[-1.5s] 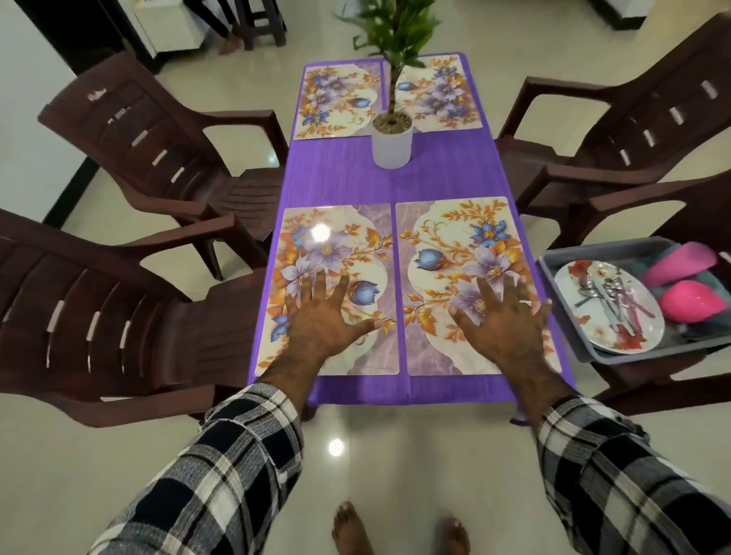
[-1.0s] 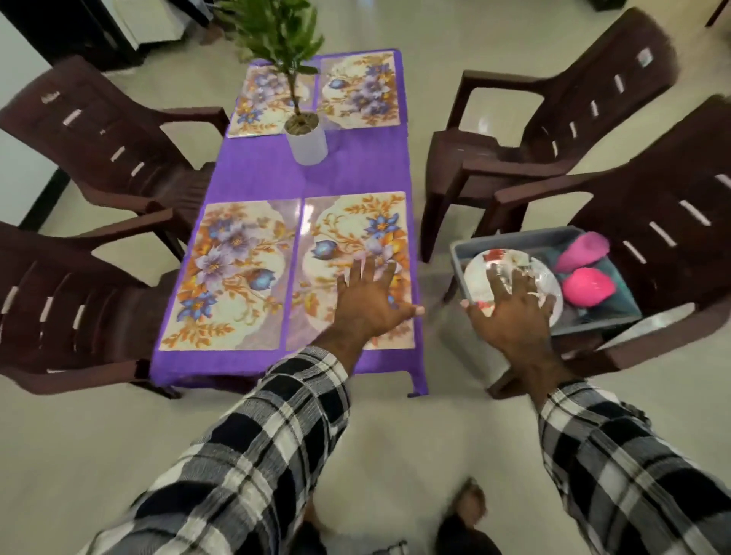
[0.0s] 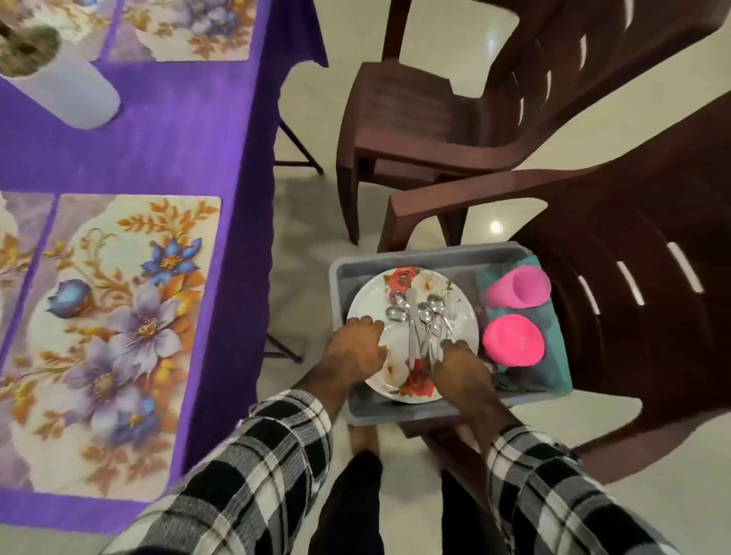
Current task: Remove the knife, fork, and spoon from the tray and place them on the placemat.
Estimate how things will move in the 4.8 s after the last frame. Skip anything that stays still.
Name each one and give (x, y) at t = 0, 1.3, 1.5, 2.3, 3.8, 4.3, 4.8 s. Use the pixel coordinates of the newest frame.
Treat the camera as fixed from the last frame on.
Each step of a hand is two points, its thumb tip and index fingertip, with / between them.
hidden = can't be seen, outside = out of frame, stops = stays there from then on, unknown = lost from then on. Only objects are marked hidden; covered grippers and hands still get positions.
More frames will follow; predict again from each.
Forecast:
steel spoon: hidden (423, 314) (412, 305) (357, 300) outside outside outside
steel fork: hidden hidden hidden (415, 312) outside outside hidden
steel table knife: (412, 326) (412, 326) (412, 326) (419, 317) outside outside (35, 482)
left hand: (387, 348)/(377, 329) (404, 315)/(407, 308) (397, 316)/(397, 310) (360, 289)/(358, 288) outside/(5, 546) outside outside
right hand: (431, 363)/(443, 358) (457, 340)/(453, 324) (457, 337)/(452, 324) (403, 332)/(404, 325) (62, 492)/(39, 530) outside (102, 494)/(107, 484)

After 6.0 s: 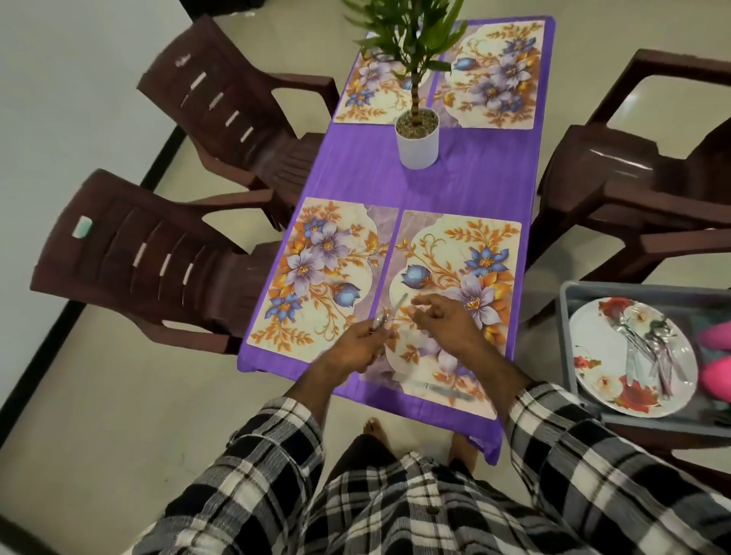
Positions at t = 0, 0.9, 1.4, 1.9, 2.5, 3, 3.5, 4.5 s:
steel spoon: (379, 327) (403, 238) (416, 226) (401, 212) (461, 202) (456, 222) stops
steel fork: (394, 310) (450, 254) (462, 243) (455, 241) stops
left hand: (387, 322)/(391, 339) (408, 243)/(407, 247) (428, 230)/(422, 234) (408, 196)/(410, 214) (445, 178)/(449, 187) (425, 212)/(428, 213) (433, 208)/(417, 215) (489, 355)/(480, 363)
right hand: (410, 312)/(412, 309) (469, 259)/(472, 258) (492, 238)/(490, 240) (490, 220)/(493, 230) (474, 205)/(465, 213) (486, 229)/(478, 223) (481, 227)/(480, 222) (570, 401)/(572, 405)

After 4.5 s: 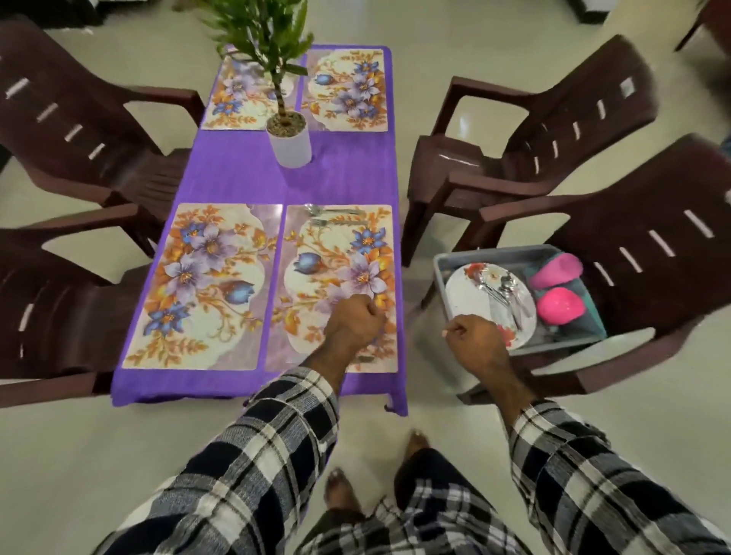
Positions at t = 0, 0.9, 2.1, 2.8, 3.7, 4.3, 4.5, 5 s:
steel spoon: hidden hidden hidden (495, 279) (513, 295) (499, 297) (504, 297) (504, 289)
steel fork: hidden hidden (492, 288) (497, 281) (510, 293) (504, 297) (509, 297) (507, 287)
left hand: (381, 313)/(374, 321) (491, 314)/(488, 315) (487, 303)/(475, 307) (473, 299)/(466, 291) (476, 290)/(476, 282) (462, 299)/(466, 296) (471, 295)/(472, 297) (472, 297)/(477, 294)
right hand: (449, 335)/(451, 339) (528, 319)/(524, 319) (507, 300)/(513, 298) (496, 286)/(500, 286) (511, 306)/(508, 300) (496, 304)/(487, 302) (496, 303)/(494, 304) (507, 285)/(497, 297)

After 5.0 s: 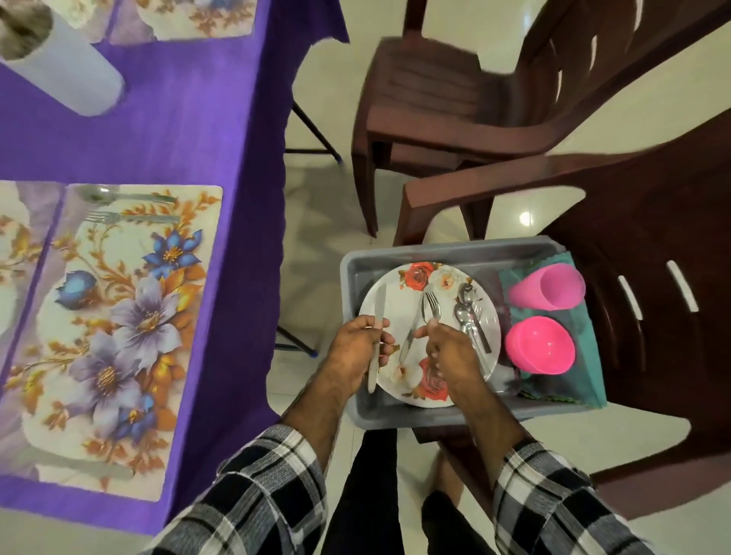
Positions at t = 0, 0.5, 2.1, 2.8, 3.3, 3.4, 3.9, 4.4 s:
steel table knife: (376, 338) (194, 471) outside outside outside outside outside outside
steel spoon: (432, 325) (307, 397) outside (90, 189) (108, 196) (101, 195) outside outside
steel fork: (437, 323) (275, 476) outside outside (3, 173) outside outside outside
left hand: (376, 336)/(387, 330) (221, 481)/(207, 499) outside outside outside outside outside outside
right hand: (437, 318)/(417, 338) (268, 450)/(281, 473) outside outside/(13, 207) (15, 194)/(36, 206) (7, 186)/(28, 201) outside outside

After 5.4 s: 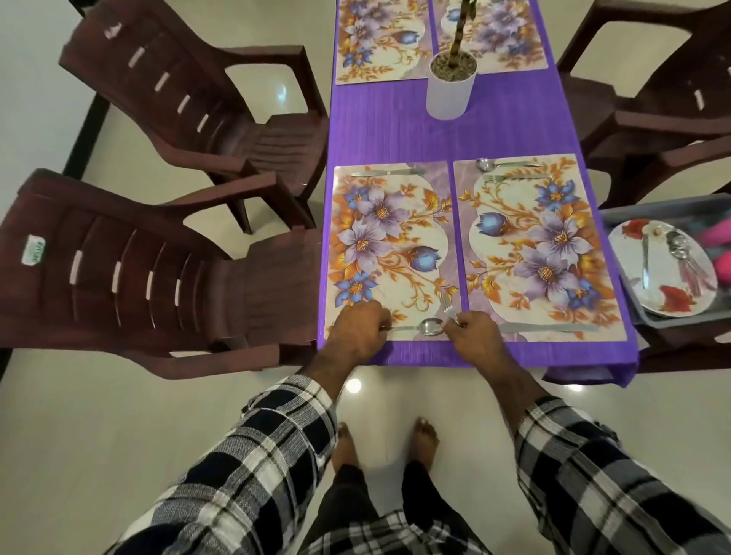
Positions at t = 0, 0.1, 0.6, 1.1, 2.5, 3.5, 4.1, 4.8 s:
steel fork: (455, 320) (454, 320) (449, 285) (396, 290) (401, 318) stops
left hand: (386, 328)/(386, 325) (385, 327)/(386, 325) (393, 306)/(384, 292) (375, 295)/(374, 285) (472, 278)/(465, 274) outside/(728, 265) (657, 257)/(634, 253) (651, 262)/(649, 267)
right hand: (446, 320)/(451, 334) (446, 321)/(451, 334) (439, 272)/(435, 277) (428, 281)/(427, 282) (526, 289)/(522, 296) outside (699, 267)/(699, 264) (696, 269)/(698, 260)

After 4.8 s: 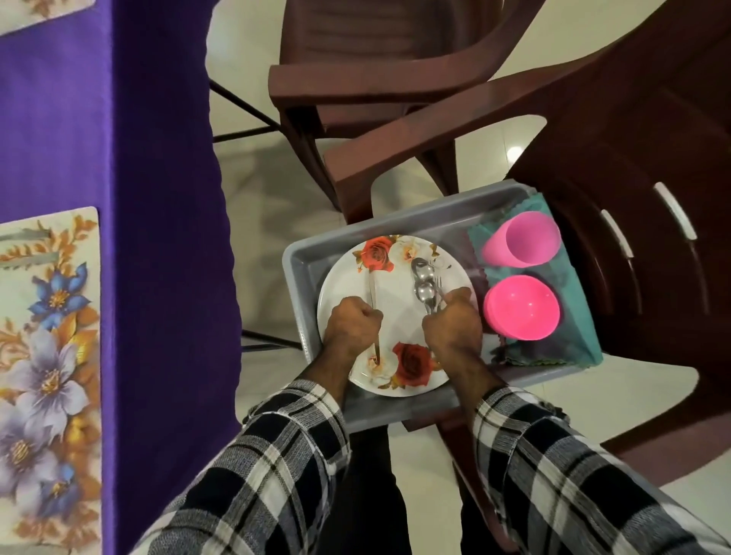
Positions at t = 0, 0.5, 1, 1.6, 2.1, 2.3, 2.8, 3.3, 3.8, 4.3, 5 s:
steel table knife: (375, 318) (359, 325) (171, 476) outside outside outside outside outside outside outside outside
steel spoon: (432, 311) (434, 322) (279, 432) outside outside outside outside outside outside outside outside
steel fork: (442, 307) (443, 317) (254, 435) outside outside outside outside outside outside outside outside
left hand: (376, 314)/(374, 323) (357, 337)/(358, 327) (169, 520)/(162, 515) outside outside outside outside outside outside outside outside
right hand: (439, 320)/(450, 302) (446, 340)/(432, 326) (301, 459)/(268, 457) outside outside outside outside outside outside outside outside

